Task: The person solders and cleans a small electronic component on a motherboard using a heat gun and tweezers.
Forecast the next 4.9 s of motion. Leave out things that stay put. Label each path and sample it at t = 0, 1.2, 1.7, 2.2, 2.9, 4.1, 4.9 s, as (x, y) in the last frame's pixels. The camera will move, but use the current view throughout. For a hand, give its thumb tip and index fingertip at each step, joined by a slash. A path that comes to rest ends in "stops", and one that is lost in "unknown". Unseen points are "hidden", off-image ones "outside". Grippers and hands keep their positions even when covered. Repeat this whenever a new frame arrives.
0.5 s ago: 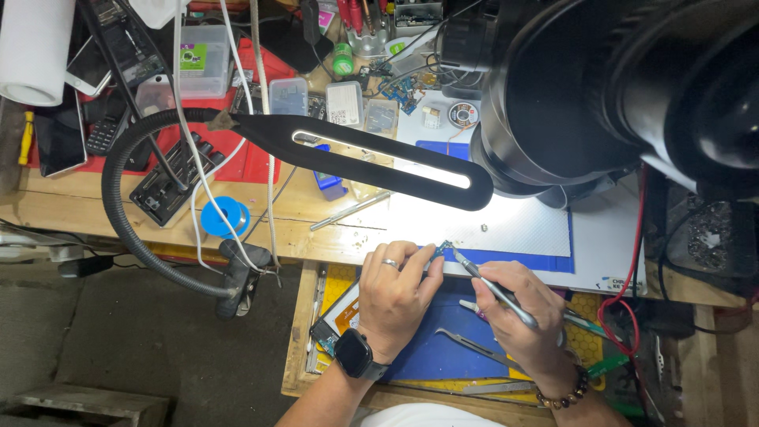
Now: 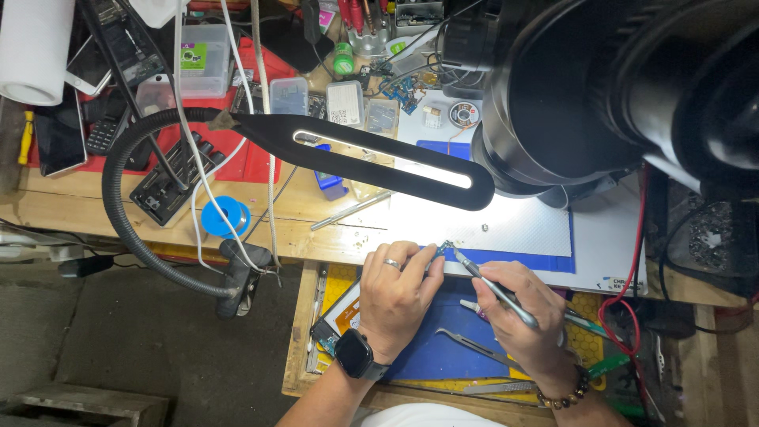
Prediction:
metal craft knife: (496, 289) (506, 289) (515, 300) (494, 311) (506, 295) (463, 376) (463, 376)
purple glue tube with white cap: (478, 310) (478, 310) (478, 310) (478, 310) (478, 310) (488, 322) (488, 319)
left hand: (439, 261)/(434, 247) (435, 265)/(433, 244) (434, 264)/(432, 249) (434, 265)/(431, 251) (434, 265)/(432, 249) (429, 261)/(425, 242) (460, 324)/(461, 312)
right hand: (475, 282)/(485, 270) (485, 279)/(493, 269) (496, 276)/(501, 267) (479, 288)/(483, 288) (489, 279)/(492, 272) (481, 331)/(483, 305) (489, 321)/(480, 308)

